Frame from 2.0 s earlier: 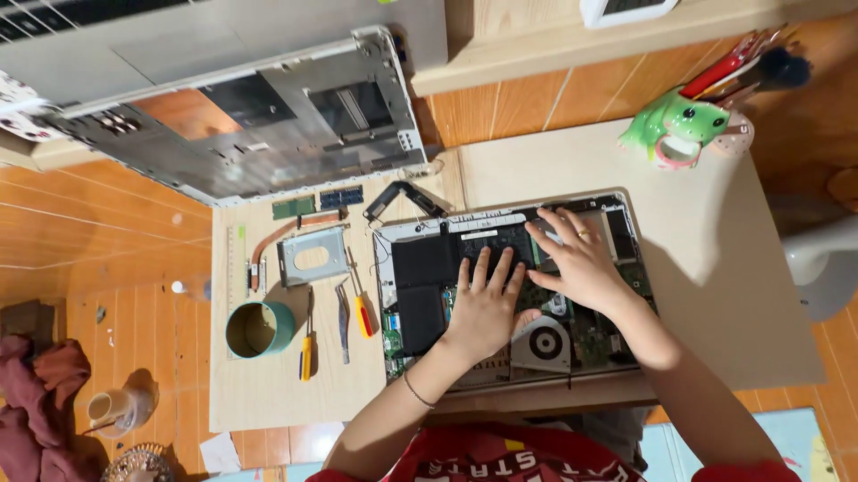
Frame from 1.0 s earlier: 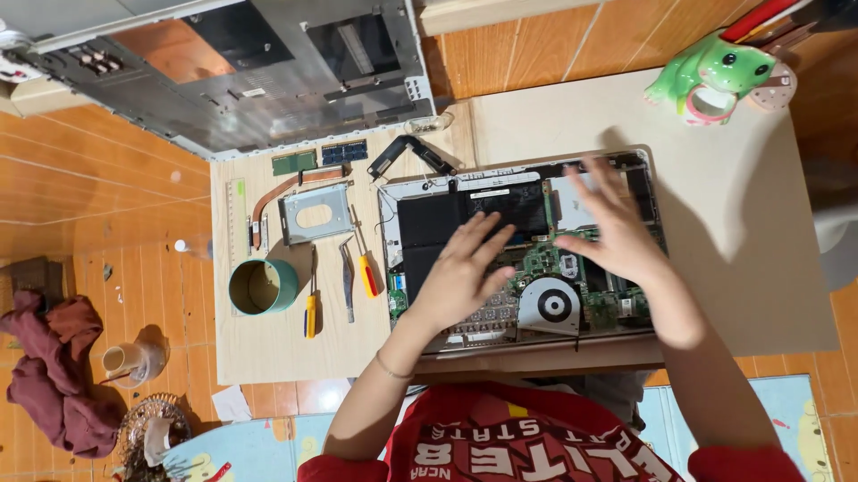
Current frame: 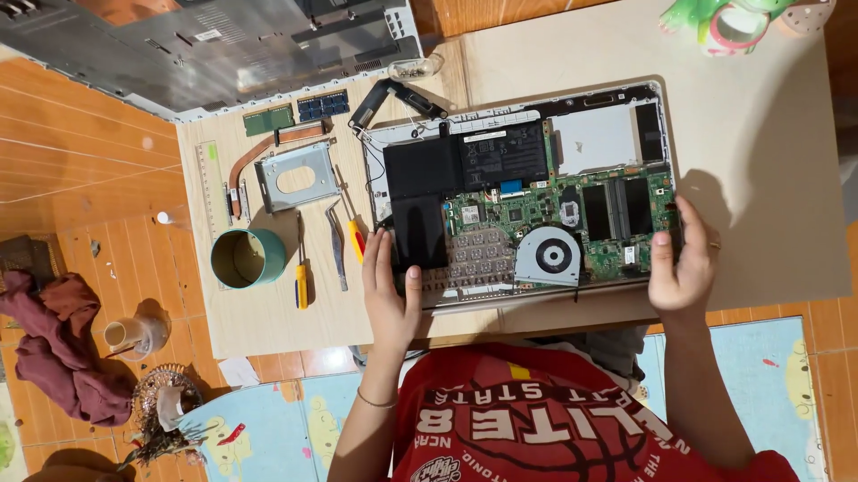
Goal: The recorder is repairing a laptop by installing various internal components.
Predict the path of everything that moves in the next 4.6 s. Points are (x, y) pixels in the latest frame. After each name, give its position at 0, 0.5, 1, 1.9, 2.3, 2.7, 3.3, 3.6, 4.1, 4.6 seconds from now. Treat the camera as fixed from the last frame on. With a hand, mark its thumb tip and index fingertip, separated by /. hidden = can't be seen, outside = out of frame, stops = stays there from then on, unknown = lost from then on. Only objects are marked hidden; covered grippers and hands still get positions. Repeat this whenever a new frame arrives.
open laptop chassis: (520, 201) (520, 198) (520, 198) (520, 195) (526, 204) (541, 202) stops
silver cooling fan: (548, 257) (548, 257) (542, 241) (555, 255) stops
black L-shaped speaker with wire: (390, 92) (390, 92) (390, 92) (390, 92) (390, 92) (390, 92) (397, 86) (390, 89) (400, 145) (389, 155)
left hand: (412, 266)/(386, 234) (414, 259)/(389, 230) (413, 259)/(391, 232) (415, 259)/(387, 229) (427, 282)/(398, 241) (389, 262)/(382, 234) (387, 99)/(391, 62) (374, 102)/(377, 50) (389, 151)/(371, 138) (389, 173)/(365, 158)
right hand: (660, 231)/(682, 201) (540, 290)/(573, 224) (539, 268)/(565, 214) (671, 195)/(682, 185) (650, 205)/(685, 181) (678, 229)/(705, 201) (549, 333)/(536, 321) (532, 331)/(521, 320) (539, 346)/(523, 328) (528, 172)/(523, 163)

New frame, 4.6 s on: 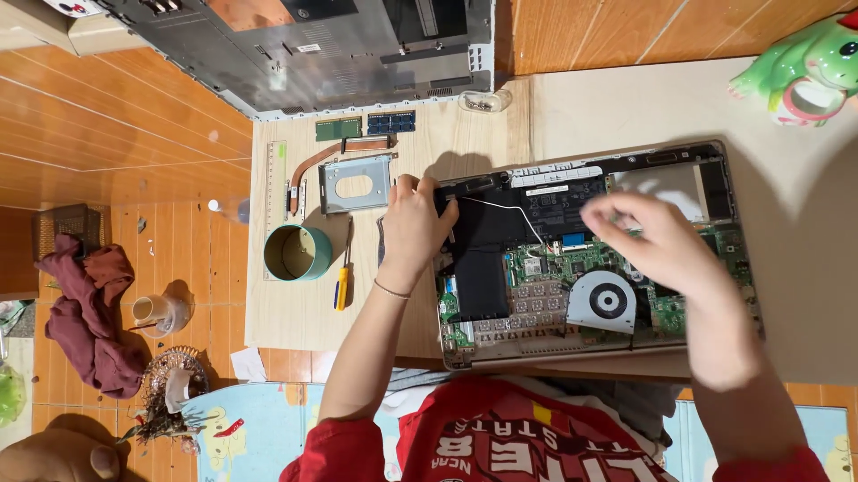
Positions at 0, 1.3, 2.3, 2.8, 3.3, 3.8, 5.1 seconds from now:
open laptop chassis: (593, 257) (604, 272) (645, 310) (629, 289) (599, 249) (602, 228) (603, 223)
silver cooling fan: (602, 303) (602, 303) (602, 303) (602, 303) (602, 303) (602, 303) (619, 184)
black L-shaped speaker with wire: (459, 189) (508, 203) (737, 316) stops
left hand: (454, 205)/(434, 188) (515, 185)/(482, 219) (551, 432)/(550, 427) (637, 450)/(648, 441) (521, 355)/(528, 327) (518, 348)/(514, 299) (586, 224)/(565, 153)
right hand: (590, 227)/(584, 218) (566, 393)/(561, 410) (763, 328)/(753, 335) (725, 222)/(733, 245) (629, 158)/(645, 151) (770, 240)/(778, 231) (731, 201)/(751, 207)

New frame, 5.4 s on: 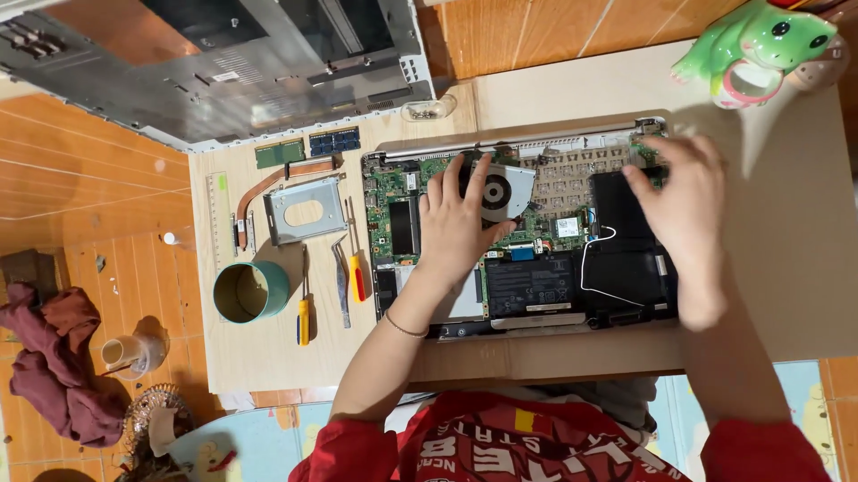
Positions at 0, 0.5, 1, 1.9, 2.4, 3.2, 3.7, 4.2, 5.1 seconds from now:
silver cooling fan: (501, 191) (509, 176) (521, 163) (556, 181) (552, 176) (552, 179) stops
left hand: (511, 227)/(484, 154) (510, 219)/(489, 149) (505, 193)/(497, 149) (490, 176)/(487, 145) (501, 181)/(499, 152) (480, 202)/(497, 178) (491, 204)/(500, 187) (502, 201)/(502, 192) (495, 189)/(516, 148)
right hand: (631, 166)/(659, 148) (588, 183)/(592, 162) (568, 186)/(552, 172) (588, 165)/(581, 145) (589, 158)/(597, 128) (578, 172)/(574, 153) (578, 175)/(573, 152) (575, 176)/(569, 155) (563, 195)/(575, 153)

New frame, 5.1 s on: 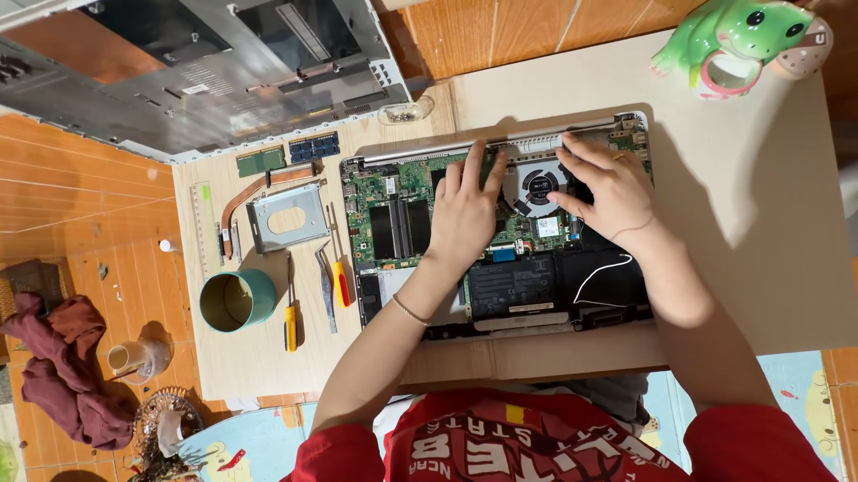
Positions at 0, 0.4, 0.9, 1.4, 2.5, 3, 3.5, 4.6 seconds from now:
left hand: (482, 193)/(500, 150) (515, 195)/(499, 153) (515, 237)/(485, 181) (503, 341)/(505, 299) (454, 272)/(445, 265) (466, 268)/(457, 280) (466, 274)/(457, 286) (465, 276)/(458, 273)
right hand: (551, 195)/(561, 152) (549, 196)/(560, 156) (617, 172)/(617, 130) (622, 255)/(639, 214) (801, 413)/(802, 397) (685, 405)/(683, 392) (592, 368)/(586, 352) (476, 292)/(477, 247)

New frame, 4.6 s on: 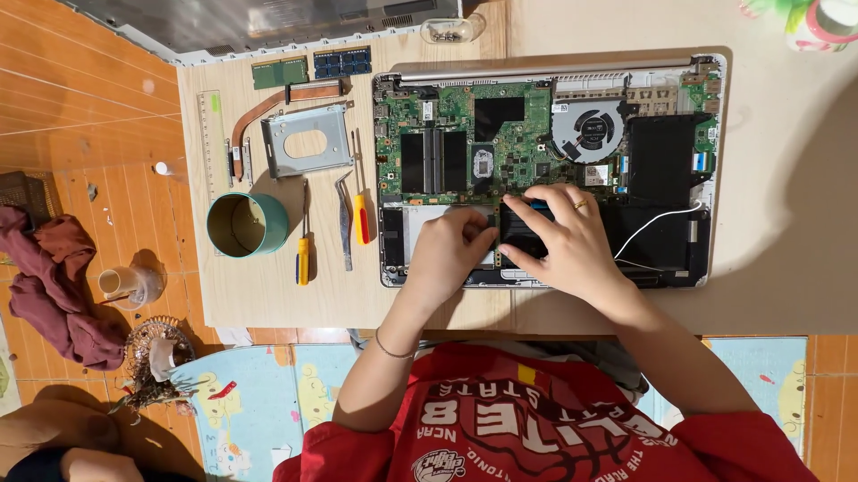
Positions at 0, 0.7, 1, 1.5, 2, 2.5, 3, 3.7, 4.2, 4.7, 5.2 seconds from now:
left hand: (494, 232)/(485, 228) (493, 233)/(482, 216) (491, 252)/(495, 220) (492, 253)/(497, 219) (498, 243)/(494, 210) (497, 227)/(482, 231) (490, 225)/(473, 224) (490, 224)/(474, 220) (480, 220)/(468, 224) (477, 225)/(475, 228) (485, 222)/(476, 219)
right hand: (503, 250)/(511, 201) (503, 262)/(511, 195) (501, 262)/(517, 192) (506, 263)/(517, 197) (510, 268)/(520, 195) (504, 263)/(528, 192) (504, 264)/(525, 205) (502, 262)/(525, 205) (498, 263)/(522, 221) (502, 278)/(518, 202) (498, 266)/(523, 206)

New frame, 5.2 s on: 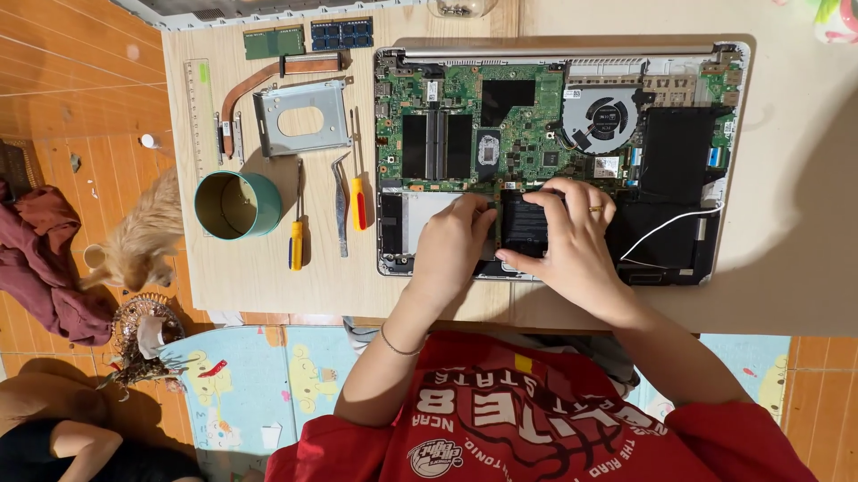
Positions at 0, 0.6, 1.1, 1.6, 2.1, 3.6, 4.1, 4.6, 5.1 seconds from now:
left hand: (490, 212)/(481, 207) (498, 221)/(488, 197) (490, 207)/(481, 204) (489, 206)/(477, 205) (498, 187)/(479, 206) (494, 189)/(482, 189) (487, 188)/(477, 190) (491, 203)/(489, 188) (490, 217)/(498, 193)

